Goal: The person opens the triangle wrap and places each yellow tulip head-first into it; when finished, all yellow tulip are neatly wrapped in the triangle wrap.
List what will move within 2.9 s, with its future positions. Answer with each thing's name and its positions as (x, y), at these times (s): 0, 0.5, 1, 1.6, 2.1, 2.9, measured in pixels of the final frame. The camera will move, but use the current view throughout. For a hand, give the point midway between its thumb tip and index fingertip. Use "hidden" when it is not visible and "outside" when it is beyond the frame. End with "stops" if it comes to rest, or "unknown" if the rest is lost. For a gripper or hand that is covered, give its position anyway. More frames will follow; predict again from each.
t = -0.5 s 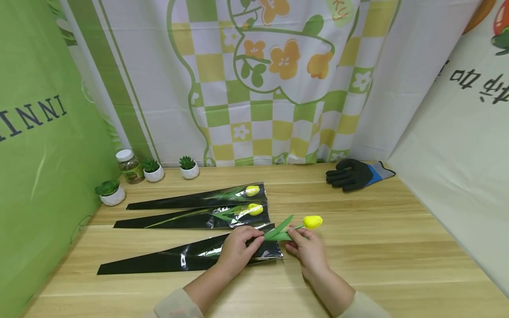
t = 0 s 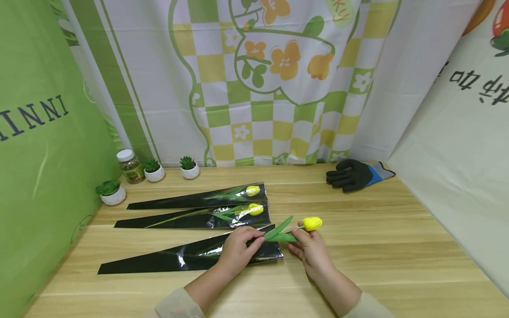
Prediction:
yellow tulip with green stem and leaves: (272, 235) (275, 238) (275, 239) (265, 243) (248, 248) hidden
right hand: (297, 226) (310, 227) (317, 227) (304, 233) (292, 237) unknown

